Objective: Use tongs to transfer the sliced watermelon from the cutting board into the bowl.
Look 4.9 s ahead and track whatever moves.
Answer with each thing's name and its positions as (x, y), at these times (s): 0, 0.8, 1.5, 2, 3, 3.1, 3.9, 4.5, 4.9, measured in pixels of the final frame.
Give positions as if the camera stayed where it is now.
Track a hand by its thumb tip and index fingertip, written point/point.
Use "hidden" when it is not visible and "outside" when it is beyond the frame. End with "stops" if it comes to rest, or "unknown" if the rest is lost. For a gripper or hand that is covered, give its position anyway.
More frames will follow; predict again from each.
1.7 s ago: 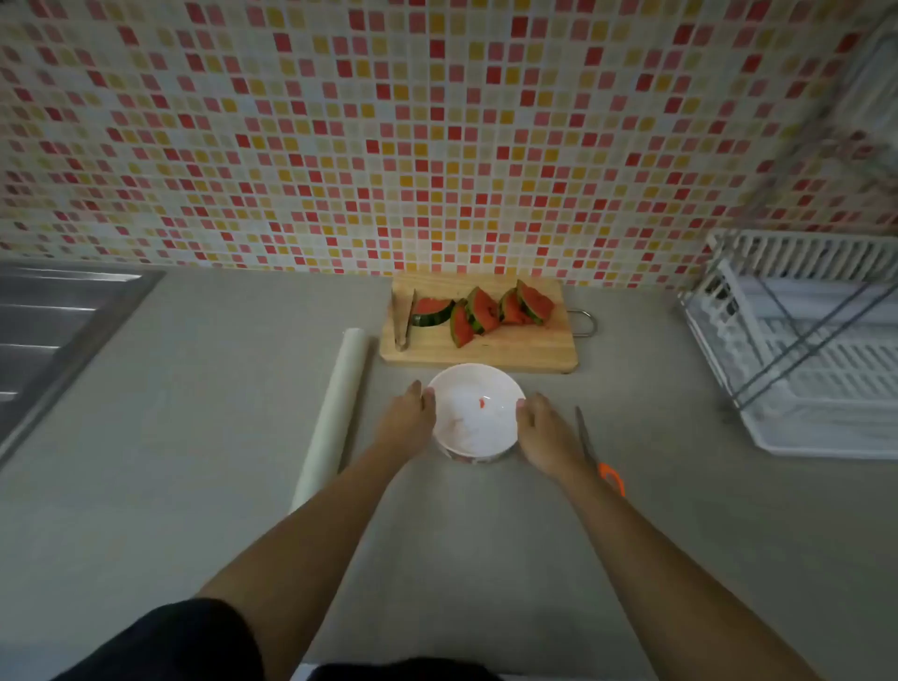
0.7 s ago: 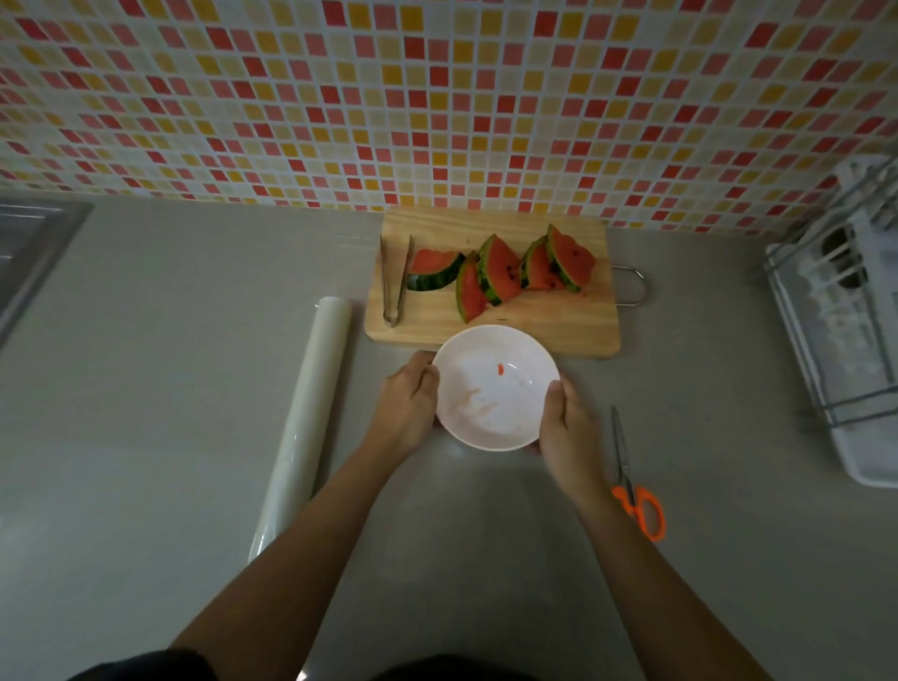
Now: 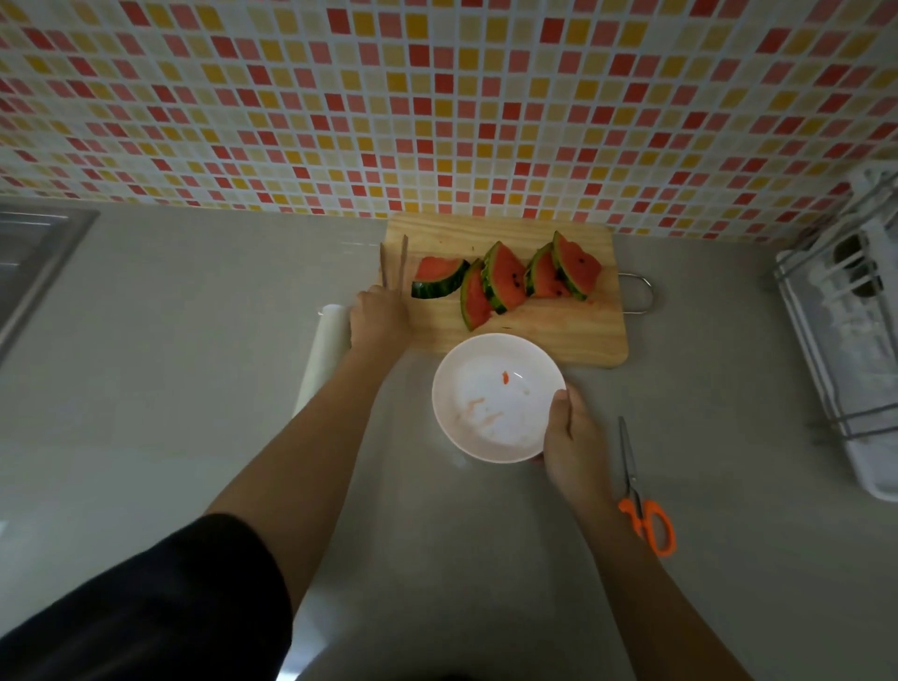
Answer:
metal tongs: (393, 277) (525, 252) (519, 249) (439, 338) (506, 288) (512, 283) (505, 260) (467, 413) (454, 335)
watermelon wedge: (575, 265) (579, 267) (576, 265) (518, 366) (490, 407) stops
watermelon wedge: (543, 274) (543, 274) (543, 274) (543, 274) (543, 274) (564, 270) (563, 261) (528, 423) (514, 439)
left hand: (386, 305)/(378, 298) (514, 248)/(495, 268) (494, 250)/(488, 250) (411, 340)/(419, 353) (485, 290)/(478, 299) (488, 287)/(481, 295) (482, 264)/(475, 273) (437, 411)/(423, 438) (426, 333)/(409, 367)

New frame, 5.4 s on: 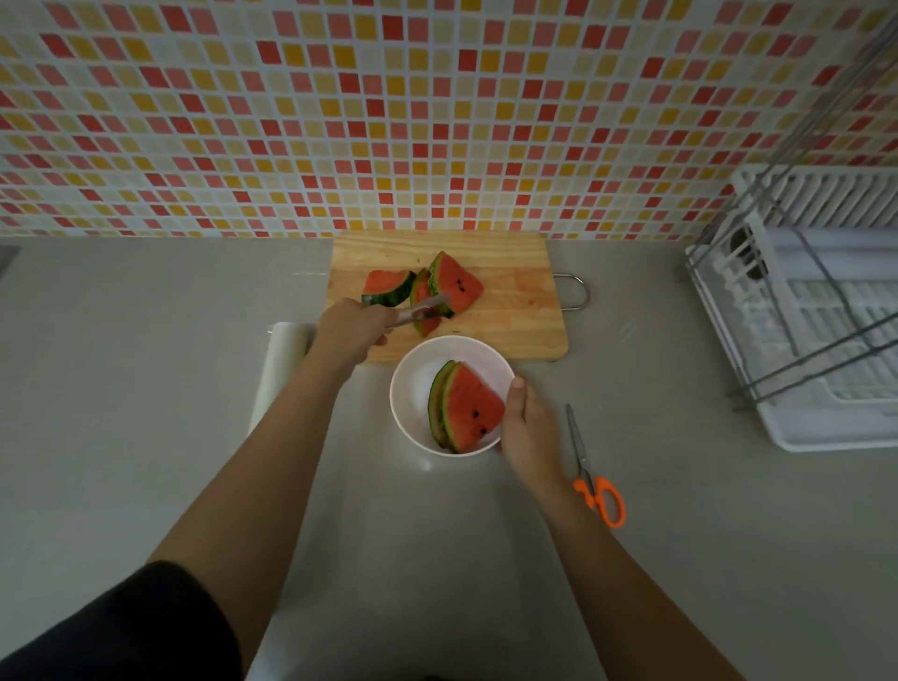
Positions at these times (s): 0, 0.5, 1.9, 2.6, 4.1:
metal tongs: (413, 312) (412, 301) (392, 315) (417, 413) (379, 343)
watermelon wedge: (455, 284) (456, 282) (458, 411) stops
watermelon wedge: (424, 305) (424, 305) (424, 305) (478, 401) (480, 406)
small dark-rind watermelon piece: (387, 286) (387, 286) (387, 286) (387, 286) (422, 309)
left hand: (389, 310)/(388, 328) (393, 307)/(392, 318) (377, 322)/(380, 353) (397, 421)/(406, 428) (373, 353)/(364, 334)

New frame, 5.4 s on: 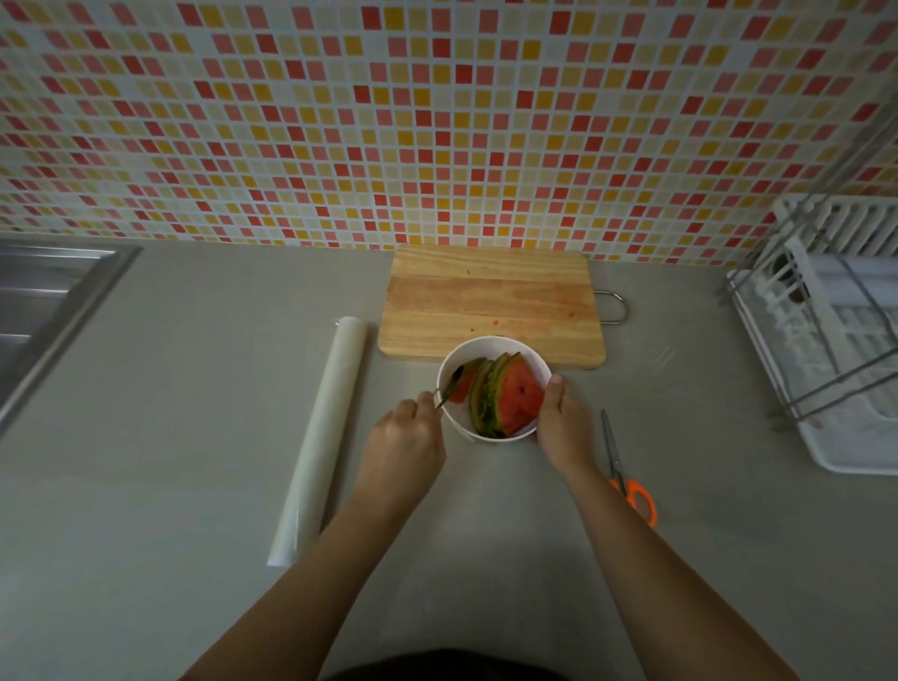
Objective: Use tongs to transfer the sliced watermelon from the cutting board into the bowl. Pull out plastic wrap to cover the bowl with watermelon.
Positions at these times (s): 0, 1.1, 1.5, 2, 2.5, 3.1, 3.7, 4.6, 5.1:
white bowl: (494, 389) (494, 388) (495, 390) (494, 387) (482, 447) (480, 449) (480, 448) (488, 483) (488, 483)
metal tongs: (442, 402) (424, 284) (426, 280) (423, 294) stops
small dark-rind watermelon piece: (463, 381) (466, 420) stops
roll of plastic wrap: (320, 438) (320, 438) (320, 438) (320, 438) (320, 438) (321, 440) (333, 442) (469, 368) (480, 389)
left hand: (431, 431)/(428, 417) (421, 297)/(405, 297) (430, 294)/(406, 295) (433, 349)/(449, 383) (416, 409)/(443, 431) (308, 413)/(318, 418) (341, 408)/(340, 425) (492, 338)/(471, 294) (500, 360)/(482, 306)
right hand: (558, 375)/(536, 385) (556, 376)/(533, 390) (556, 380)/(535, 394) (556, 377)/(536, 390) (548, 426)/(531, 434) (546, 428)/(532, 433) (546, 427)/(534, 432) (554, 207)/(547, 208) (560, 188)/(563, 185)

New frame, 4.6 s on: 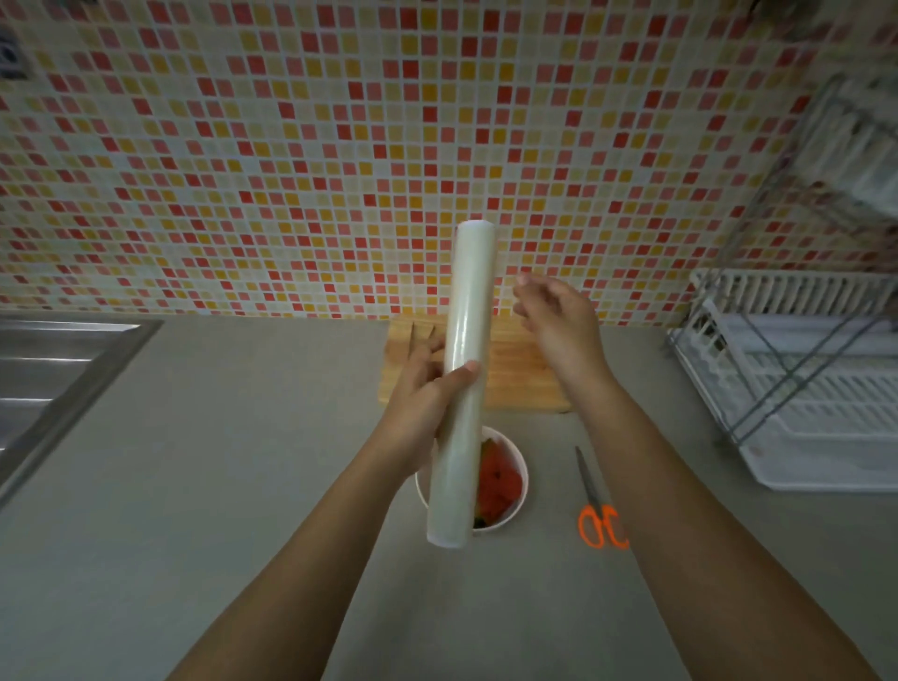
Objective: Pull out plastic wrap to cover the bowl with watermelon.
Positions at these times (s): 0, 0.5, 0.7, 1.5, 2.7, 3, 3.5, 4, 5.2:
roll of plastic wrap: (463, 382) (472, 394) (472, 397) (481, 393) (485, 394) (485, 388) (473, 372) (468, 344) (455, 287)
left hand: (478, 365)/(461, 336) (485, 381)/(469, 345) (484, 387)/(471, 349) (488, 368)/(495, 350) (489, 373)/(491, 341) (486, 369)/(488, 339) (470, 354)/(481, 327) (467, 331)/(474, 300) (451, 286)/(469, 271)
right hand: (516, 272)/(512, 273) (519, 259)/(521, 257) (512, 256)/(518, 244) (514, 259)/(519, 257) (532, 241)/(537, 244) (542, 235)/(535, 245) (532, 252)/(541, 242) (515, 290)/(518, 295) (486, 395)/(489, 392)

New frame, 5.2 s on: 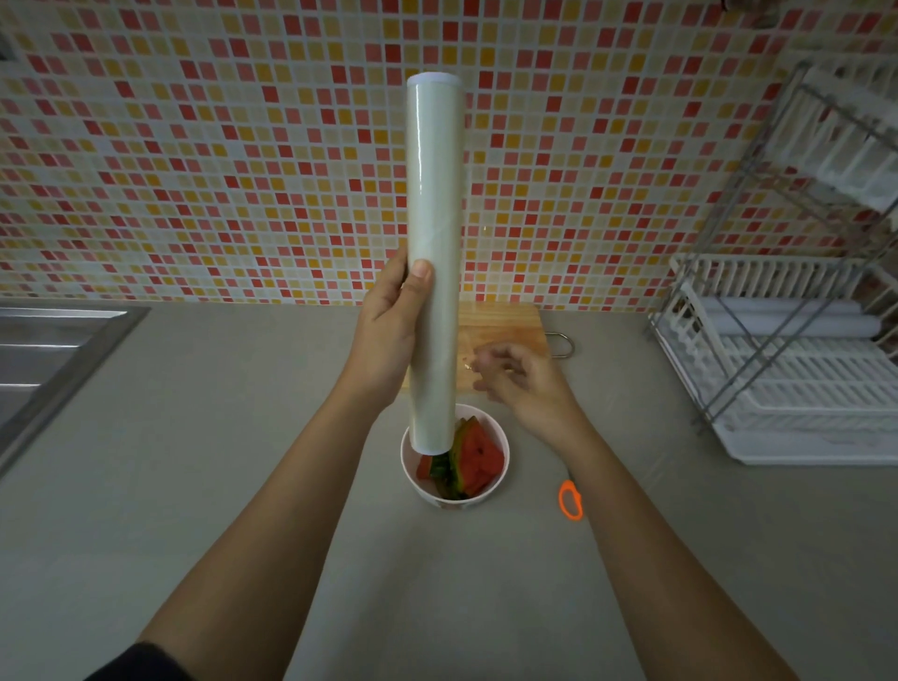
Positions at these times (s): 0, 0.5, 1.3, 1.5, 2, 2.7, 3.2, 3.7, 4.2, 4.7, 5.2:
roll of plastic wrap: (435, 264) (437, 290) (444, 402) (446, 428) (430, 453) (391, 450) (386, 454) stops
left hand: (429, 259)/(446, 245) (429, 267)/(453, 269) (441, 361)/(445, 376) (477, 388)/(445, 400) (452, 410)/(422, 418) (407, 413)/(391, 430) (399, 423)/(395, 411) (398, 422)/(398, 417) (394, 421)/(395, 412) (394, 421)/(386, 410) (389, 421)/(373, 423)
right hand: (465, 368)/(468, 365) (511, 335)/(480, 338) (520, 362)/(507, 385) (525, 385)/(510, 405) (522, 419)/(512, 444) (516, 419)/(509, 444) (507, 425)/(501, 429) (552, 431)/(541, 429) (514, 411)/(480, 417) (508, 419)/(481, 433) (505, 423)/(482, 442)

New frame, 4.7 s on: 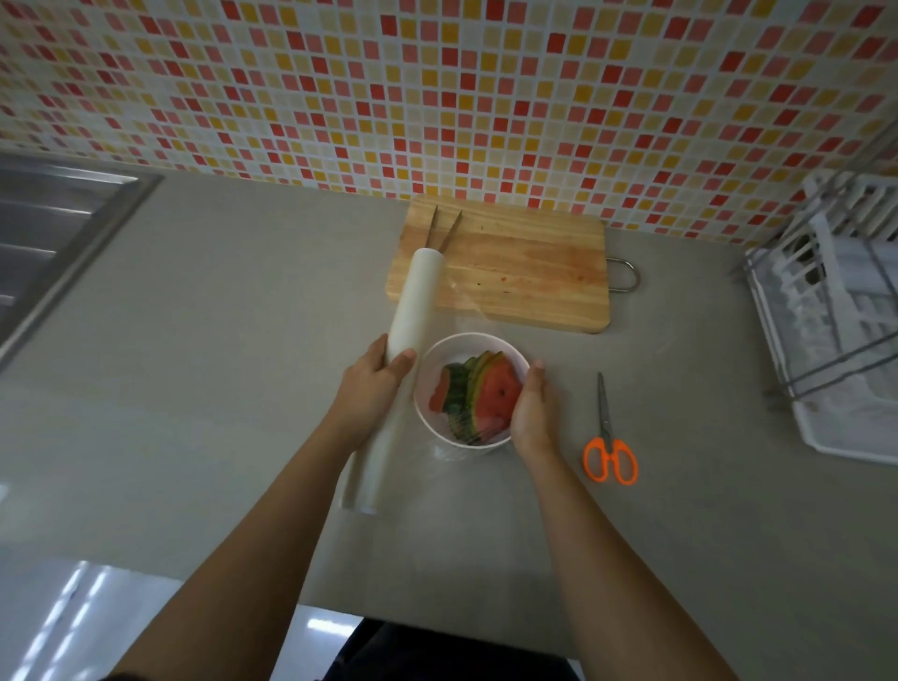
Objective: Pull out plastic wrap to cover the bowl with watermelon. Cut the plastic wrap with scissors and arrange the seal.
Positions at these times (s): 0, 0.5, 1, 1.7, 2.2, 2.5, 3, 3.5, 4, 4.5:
white bowl: (473, 390) (471, 391) (486, 388) (499, 380) (519, 362) stops
roll of plastic wrap: (396, 379) (394, 378) (406, 383) (412, 376) (433, 359) (432, 359) (428, 360) stops
orange-handled scissors: (606, 437) (606, 437) (606, 437) (606, 437) (606, 437) (606, 437) (606, 437) (607, 436) (518, 426) (456, 492)
left hand: (407, 349)/(402, 333) (403, 347)/(386, 344) (418, 371)/(401, 349) (429, 380)/(418, 395) (440, 400)/(428, 395) (432, 394)/(422, 412) (427, 390)/(424, 416) (418, 392)/(422, 414) stops
right hand: (543, 360)/(508, 369) (538, 365)/(507, 380) (552, 367)/(530, 375) (571, 362)/(551, 369) (588, 344)/(568, 353) (587, 343)/(567, 353) (618, 329)/(565, 354) (613, 450)/(624, 451) (510, 453)/(507, 427) (434, 513)/(441, 506)

